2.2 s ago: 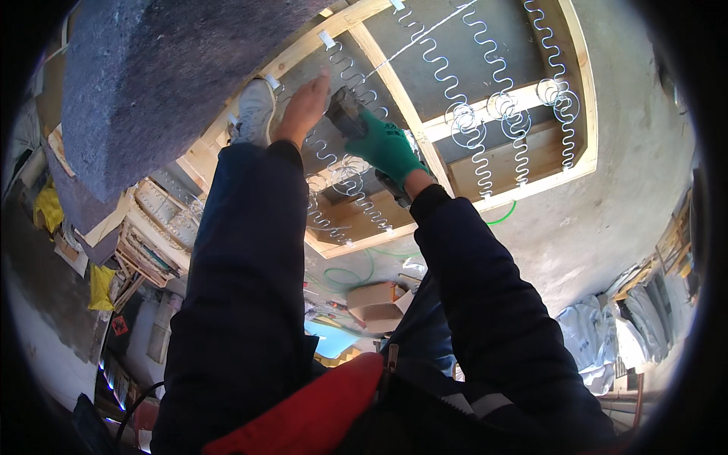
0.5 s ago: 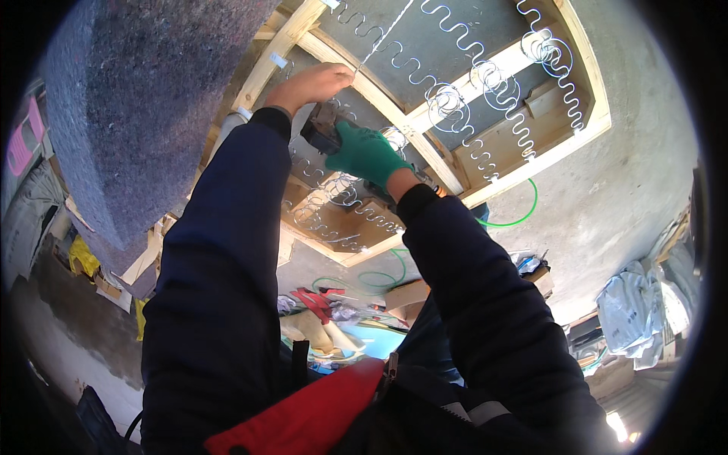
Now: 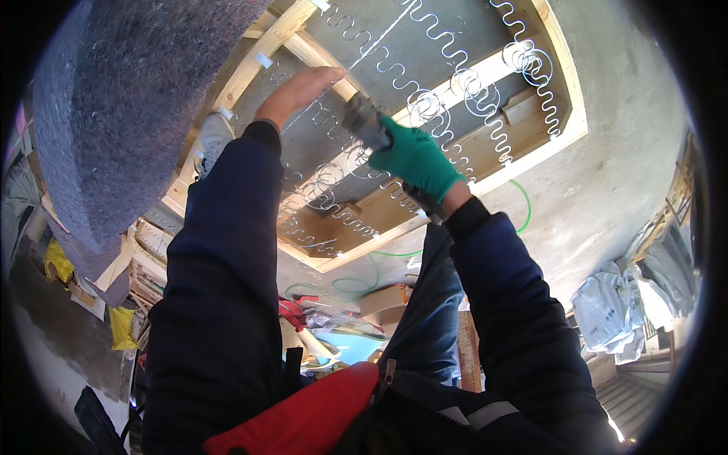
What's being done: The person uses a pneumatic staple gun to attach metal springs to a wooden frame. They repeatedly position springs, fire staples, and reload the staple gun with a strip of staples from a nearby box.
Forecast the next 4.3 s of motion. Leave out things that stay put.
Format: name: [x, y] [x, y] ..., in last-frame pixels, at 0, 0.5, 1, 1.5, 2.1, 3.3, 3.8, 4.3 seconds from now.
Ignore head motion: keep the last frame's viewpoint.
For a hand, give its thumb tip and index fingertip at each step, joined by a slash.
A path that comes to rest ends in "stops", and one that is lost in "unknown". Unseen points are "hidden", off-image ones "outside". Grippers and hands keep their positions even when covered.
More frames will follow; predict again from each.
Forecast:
black pneumatic staple gun: [387, 148] [425, 116] [435, 110] [431, 108] [499, 234] [611, 271] [568, 280] [653, 208]
left hand: [332, 78]/[341, 73] [345, 75]/[351, 70] [354, 77]/[358, 68] [341, 113]/[336, 98] [298, 225]/[297, 207] [388, 319]/[386, 314] [374, 298]/[377, 291] [488, 244]/[490, 238]
right hand: [370, 160]/[375, 130] [386, 91]/[391, 84] [389, 78]/[393, 75] [385, 85]/[387, 81] [488, 240]/[489, 204] [612, 273]/[618, 255] [614, 251]/[591, 251] [665, 175]/[654, 179]

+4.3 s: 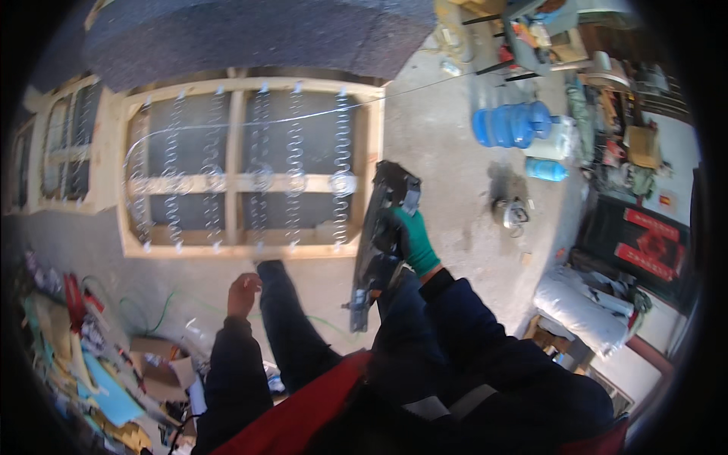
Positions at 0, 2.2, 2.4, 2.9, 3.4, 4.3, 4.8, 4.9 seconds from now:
black pneumatic staple gun: [382, 237] [383, 222] [395, 228] [393, 171] [318, 157] [315, 158] [316, 155] [321, 150]
long bent metal border wire: [273, 122] [310, 198] [322, 229] [339, 264] [338, 256] [349, 263] stops
left hand: [253, 280]/[256, 279] [289, 166]/[309, 167] [301, 212]/[312, 209] [338, 257]/[341, 256] [355, 245]/[361, 243] [352, 260]/[358, 261] stops
right hand: [390, 208]/[382, 214] [378, 210]/[377, 209] [396, 208]/[392, 216] [399, 159]/[395, 155] [305, 117]/[298, 126] [301, 115]/[297, 120] [297, 112]/[294, 117] [298, 110]/[296, 115]

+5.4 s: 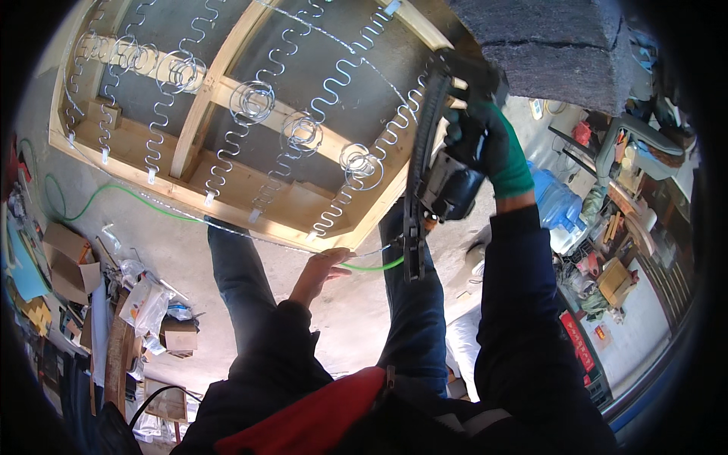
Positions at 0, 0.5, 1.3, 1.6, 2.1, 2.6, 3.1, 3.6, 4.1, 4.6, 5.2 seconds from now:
black pneumatic staple gun: [450, 159] [421, 186] [421, 179] [413, 172] [429, 175] [445, 216] [409, 266] [363, 279] [346, 278] [343, 278] [345, 272]
long bent metal border wire: [339, 255] [344, 240] [341, 244] [337, 250] [345, 247] [319, 240] [298, 198] [301, 200] [305, 194] [306, 188] [307, 185]
left hand: [342, 251]/[348, 253] [376, 237]/[384, 240] [355, 245]/[358, 243] [356, 251]/[362, 251] [359, 245]/[363, 243] [320, 235]/[324, 233] [298, 193]/[299, 201] [306, 197]/[307, 199] [307, 190]/[307, 190] [307, 184]/[307, 182] [308, 180]/[308, 180]
right hand: [478, 105]/[454, 103] [442, 137]/[427, 132] [448, 112]/[435, 115] [446, 102]/[431, 102] [448, 103]/[434, 107] [467, 182]/[448, 180] [420, 249]/[419, 245] [362, 270]/[360, 265] [346, 270]/[339, 265] [340, 270]/[336, 264] [337, 262]/[340, 255]

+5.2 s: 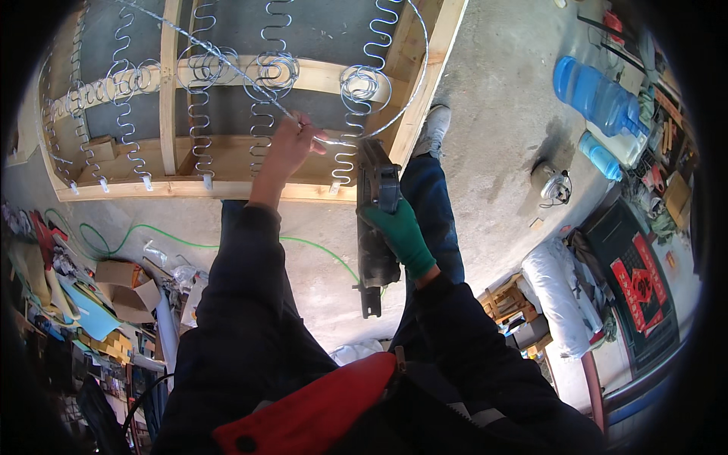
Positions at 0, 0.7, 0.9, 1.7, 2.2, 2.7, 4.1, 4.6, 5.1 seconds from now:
black pneumatic staple gun: [378, 222] [374, 217] [367, 212] [355, 213] [360, 216] [380, 214] [300, 228] [283, 217] [283, 224]
long bent metal border wire: [309, 131] [307, 126] [308, 126] [313, 126] [312, 124] [307, 130] [239, 134] stops
left hand: [308, 125]/[309, 125] [305, 119]/[307, 117] [306, 119]/[308, 117] [311, 115]/[310, 112] [311, 117]/[309, 111] [305, 120]/[307, 118] [233, 127]/[239, 128] stops
right hand: [364, 212]/[369, 203] [359, 205]/[365, 197] [352, 203]/[358, 194] [349, 194]/[350, 185] [353, 192]/[355, 187] [377, 195]/[381, 190] [294, 214]/[289, 207] [282, 195]/[276, 194] [283, 184]/[278, 196]

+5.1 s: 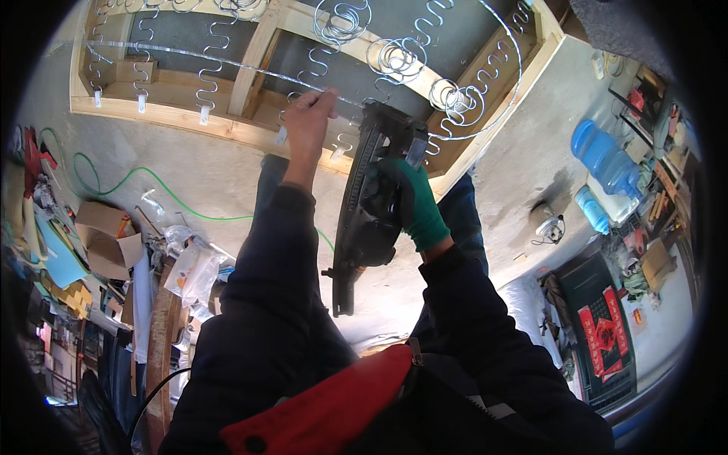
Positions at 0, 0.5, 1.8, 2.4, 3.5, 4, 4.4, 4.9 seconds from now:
black pneumatic staple gun: [373, 199] [371, 192] [291, 179] [291, 178] [196, 154] [197, 153] [157, 150] [138, 135]
long bent metal border wire: [332, 96] [255, 73] [242, 60] [233, 54] [187, 53] [169, 53] [131, 52] [137, 52]
left hand: [332, 91]/[335, 98] [239, 70]/[249, 68] [214, 52]/[222, 57] [218, 48]/[220, 54] [172, 52]/[176, 54] [154, 49]/[158, 53] [117, 52]/[122, 53] [124, 51]/[124, 59]
right hand: [387, 161]/[375, 171] [359, 181]/[359, 171] [309, 132]/[302, 136] [309, 127]/[304, 131] [198, 108]/[201, 112] [195, 116]/[202, 115] [146, 129]/[156, 123] [136, 101]/[139, 103]

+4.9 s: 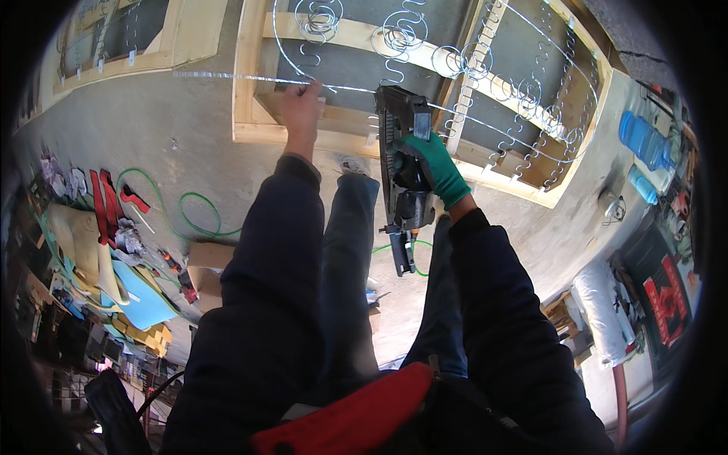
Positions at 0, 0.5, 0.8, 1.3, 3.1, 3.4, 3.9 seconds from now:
black pneumatic staple gun: [405, 171] [397, 172] [396, 174] [398, 177] [321, 172] [310, 163] [316, 164]
long bent metal border wire: [330, 86] [334, 85] [347, 80] [326, 76] [298, 72] stops
left hand: [319, 83]/[316, 91] [319, 81]/[317, 87] [308, 82]/[310, 88] [305, 85]/[309, 67] [285, 67]/[287, 66] stops
right hand: [401, 140]/[395, 141] [397, 138]/[393, 138] [392, 129]/[389, 131] [393, 127]/[392, 127] [331, 147]/[329, 147] [323, 133]/[320, 135] [331, 122]/[328, 128]

